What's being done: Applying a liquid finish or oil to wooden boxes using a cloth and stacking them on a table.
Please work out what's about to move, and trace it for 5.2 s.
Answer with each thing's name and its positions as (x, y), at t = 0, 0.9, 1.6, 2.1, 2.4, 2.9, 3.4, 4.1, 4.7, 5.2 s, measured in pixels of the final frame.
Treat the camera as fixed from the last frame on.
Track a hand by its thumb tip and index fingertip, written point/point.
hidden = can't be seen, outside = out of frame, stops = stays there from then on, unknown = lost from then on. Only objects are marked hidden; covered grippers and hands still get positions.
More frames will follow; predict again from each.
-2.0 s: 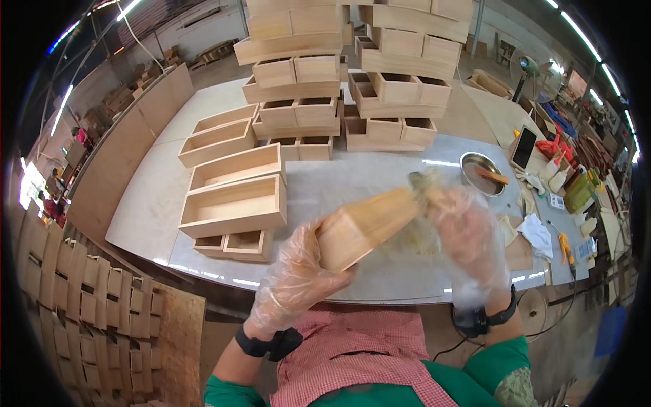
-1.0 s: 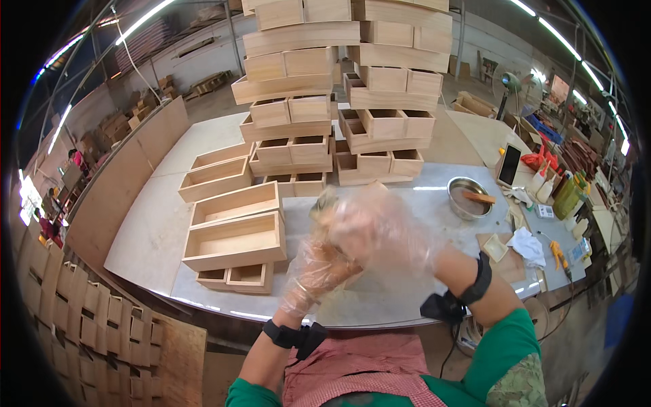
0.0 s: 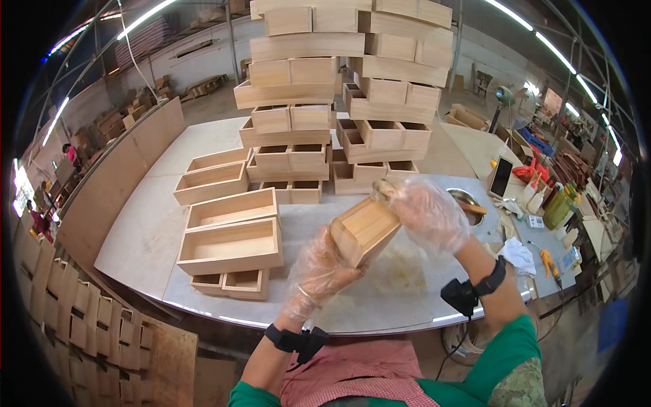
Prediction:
long open wooden box: (364, 232) (350, 229) (359, 231) (358, 223) (349, 246) (353, 230) (383, 263) (354, 281) (367, 274) (367, 274)
small stained cloth wad: (384, 190) (368, 187) (398, 206) (346, 225) (321, 204) (431, 234) (464, 214) (457, 212) (395, 252) (399, 239)
left hand: (367, 263)/(345, 229) (357, 261)/(336, 221) (361, 261)/(342, 221) (358, 262)/(343, 224) (358, 265)/(348, 234) (352, 276)/(330, 242) (367, 291)/(352, 256) (315, 334)/(290, 292) (341, 315)/(321, 292) (344, 312)/(323, 290)
right hand: (391, 213)/(381, 197) (382, 200)/(367, 187) (403, 227)/(397, 209) (363, 255)/(344, 237) (340, 233)/(326, 224) (440, 262)/(434, 245) (465, 213)/(466, 216) (461, 223)/(459, 216) (395, 271)/(392, 255) (396, 261)/(391, 247)

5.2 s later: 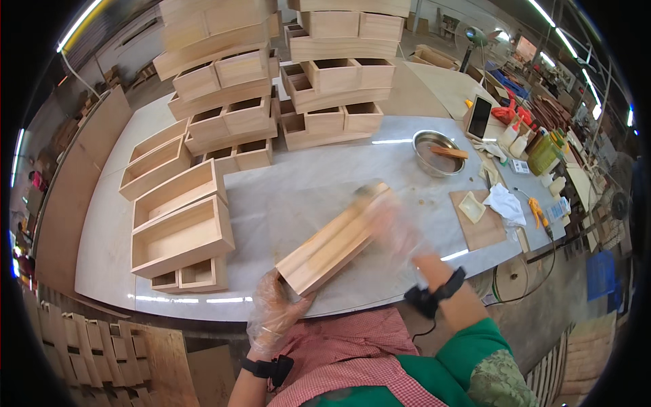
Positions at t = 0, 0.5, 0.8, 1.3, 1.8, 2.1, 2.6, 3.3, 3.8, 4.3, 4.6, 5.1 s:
long open wooden box: (334, 242) (336, 241) (342, 233) (338, 237) (351, 239) (346, 233) (342, 236) stops
small stained cloth wad: (366, 196) (382, 180) (289, 276) (306, 270) (305, 259) (304, 259) (309, 242) (390, 184) (368, 214) (317, 265) (326, 250) (305, 281)
right hand: (365, 223)/(358, 207) (384, 195)/(377, 193) (306, 296)/(302, 294) (324, 293)/(300, 282) (327, 292)/(312, 287) (324, 288)/(307, 281) (322, 265)/(310, 255) (386, 200)/(385, 192) (366, 240)/(363, 235) (330, 284)/(322, 269) (344, 267)/(331, 249) (319, 305)/(302, 293)

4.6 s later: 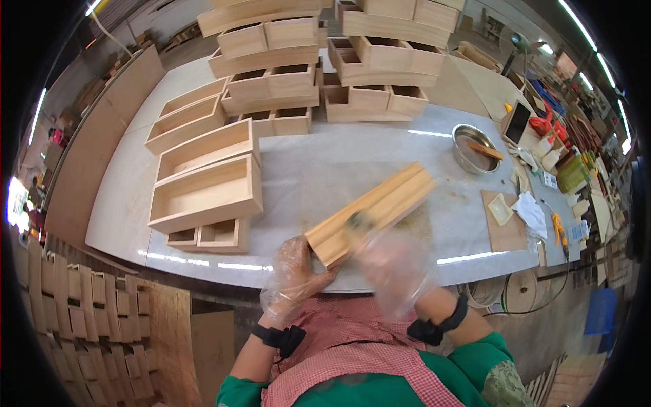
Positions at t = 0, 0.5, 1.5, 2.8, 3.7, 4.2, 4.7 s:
long open wooden box: (370, 214) (371, 214) (343, 193) (333, 182) (345, 159) (350, 158) (352, 161)
small stained cloth wad: (358, 226) (332, 254) (419, 156) (295, 131) (362, 101) (379, 124) (374, 86)
left hand: (335, 263)/(314, 242) (334, 262)/(312, 239) (347, 243)/(303, 168) (359, 207)/(334, 159) (358, 200)/(329, 162) (362, 202)/(330, 165) (362, 204)/(329, 166)
right hand: (373, 246)/(363, 225) (342, 281)/(327, 267) (425, 218)/(415, 201) (319, 159)/(308, 153) (372, 136)/(353, 122) (390, 165)/(359, 139) (392, 105)/(375, 90)

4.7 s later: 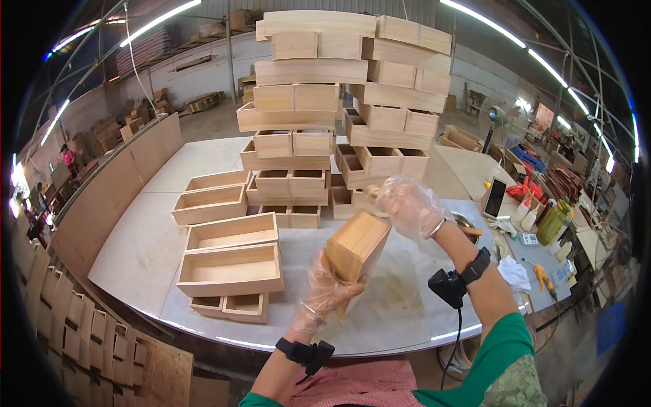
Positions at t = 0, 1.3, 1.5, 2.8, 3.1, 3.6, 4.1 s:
long open wooden box: (357, 249) (358, 288) (365, 295) (379, 302) (369, 296) (371, 298) (364, 299)
small stained cloth wad: (373, 192) (410, 282) (415, 281) (435, 267) (330, 292) (350, 285) (411, 274)
left hand: (365, 281)/(340, 253) (362, 315)/(353, 309) (357, 346)/(346, 341) (353, 330)/(332, 298) (348, 332)/(325, 297) (350, 332)/(331, 301) (346, 337)/(326, 299)
right hand: (387, 206)/(374, 194) (402, 291)/(403, 275) (406, 288)/(407, 272) (429, 280)/(424, 268) (349, 313)/(343, 302) (360, 309)/(360, 303) (414, 289)/(411, 275)

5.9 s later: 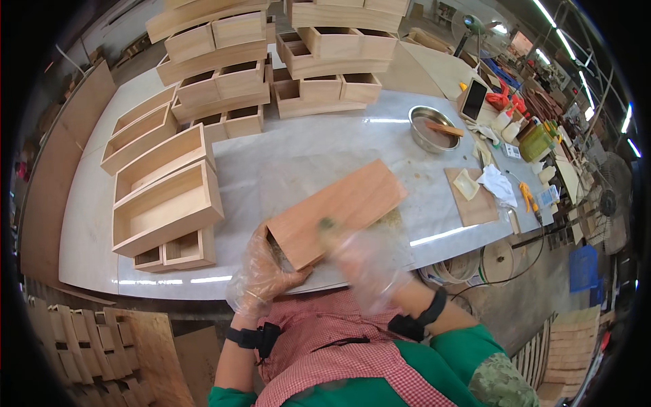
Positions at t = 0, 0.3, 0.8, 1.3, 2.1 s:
long open wooden box: (336, 214) (331, 214) (324, 202) (327, 207) (337, 202)
small stained cloth wad: (328, 230) (394, 197) (372, 166) (379, 157) (298, 247)
left hand: (312, 261)/(284, 224) (310, 263)/(282, 224) (312, 258)/(277, 222) (310, 261)/(276, 226) (312, 248)/(282, 220)
right hand: (343, 250)/(333, 239) (395, 210)/(394, 208) (374, 179)/(376, 178) (381, 167)/(379, 159) (325, 279)/(306, 262)

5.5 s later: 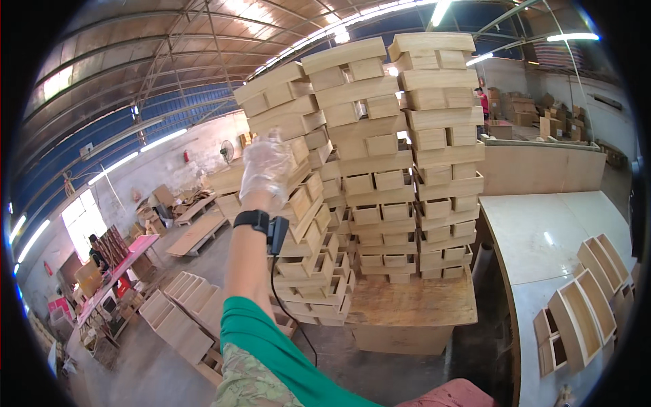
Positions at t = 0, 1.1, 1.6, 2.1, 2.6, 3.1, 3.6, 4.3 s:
long open wooden box: (254, 168) (269, 167) (273, 168) (270, 170) (268, 174) (273, 167) stops
small stained cloth wad: (565, 393) (389, 213) (287, 173) (303, 156) (310, 172) (379, 215) (486, 239) (558, 288)
left hand: (284, 149)/(278, 135) (256, 154)/(252, 156) (265, 166)/(266, 171) (265, 165)/(264, 171) (261, 168)/(257, 173) (254, 201)/(255, 181) (360, 201)/(357, 169) (426, 290)/(420, 276)
right hand: (558, 403)/(564, 381) (396, 221)/(391, 219) (290, 189)/(284, 178) (299, 170)/(298, 156) (311, 179)/(311, 178) (380, 222)/(379, 219) (488, 248)/(487, 245) (559, 297)/(558, 291)

